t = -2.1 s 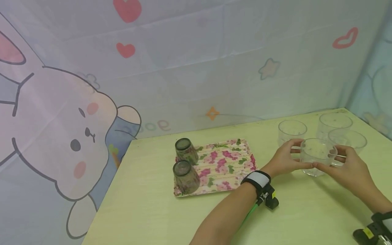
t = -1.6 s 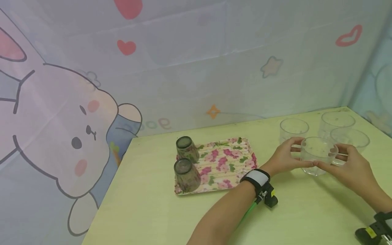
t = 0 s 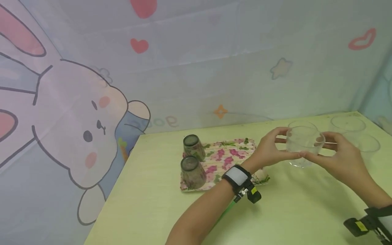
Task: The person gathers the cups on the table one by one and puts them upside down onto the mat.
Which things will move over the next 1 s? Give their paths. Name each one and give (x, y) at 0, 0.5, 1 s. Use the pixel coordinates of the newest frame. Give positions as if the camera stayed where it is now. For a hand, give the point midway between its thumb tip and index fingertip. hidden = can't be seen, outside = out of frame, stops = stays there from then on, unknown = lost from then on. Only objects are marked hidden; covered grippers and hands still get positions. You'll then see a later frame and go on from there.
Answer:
clear faceted glass cup: (304, 145) (290, 143) (277, 141)
left hand: (294, 140) (280, 138) (269, 136)
right hand: (309, 141) (295, 139) (283, 136)

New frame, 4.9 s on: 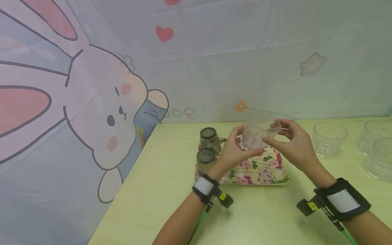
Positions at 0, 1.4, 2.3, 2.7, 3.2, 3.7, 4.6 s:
clear faceted glass cup: (259, 134) (261, 131) (260, 136) (258, 141) (259, 144) (257, 144) (255, 141)
left hand: (255, 135) (252, 134) (250, 137) (251, 140) (253, 142) (250, 139) (255, 147)
right hand: (269, 129) (272, 129) (271, 130) (269, 131) (267, 136) (266, 137) (264, 137)

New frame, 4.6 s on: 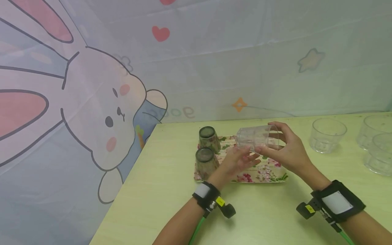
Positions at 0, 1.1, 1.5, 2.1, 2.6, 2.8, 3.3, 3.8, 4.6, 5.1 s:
clear faceted glass cup: (254, 139) (250, 140) (251, 140) (253, 142) (253, 145) (253, 148) (255, 151) stops
left hand: (253, 145) (251, 140) (253, 141) (254, 142) (253, 145) (254, 148) (257, 152) stops
right hand: (262, 135) (260, 138) (260, 137) (260, 137) (260, 137) (260, 138) (259, 142) (257, 145) (257, 148) (259, 149)

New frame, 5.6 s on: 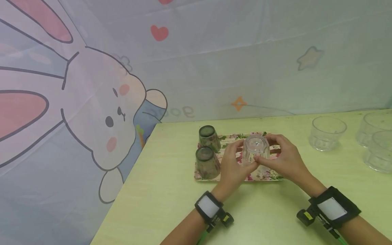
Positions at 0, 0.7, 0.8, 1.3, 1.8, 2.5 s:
clear faceted glass cup: (256, 150) (249, 140) (247, 137) (240, 130) (237, 132) (236, 133)
left hand: (253, 148) (247, 138) (245, 135) (237, 129) (236, 130) (235, 131)
right hand: (260, 147) (253, 136) (252, 134) (243, 129) (241, 130) (240, 131)

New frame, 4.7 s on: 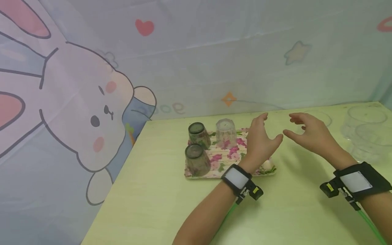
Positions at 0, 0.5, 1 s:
left hand: (273, 123) (292, 123) (301, 124)
right hand: (284, 123) (302, 123) (322, 122)

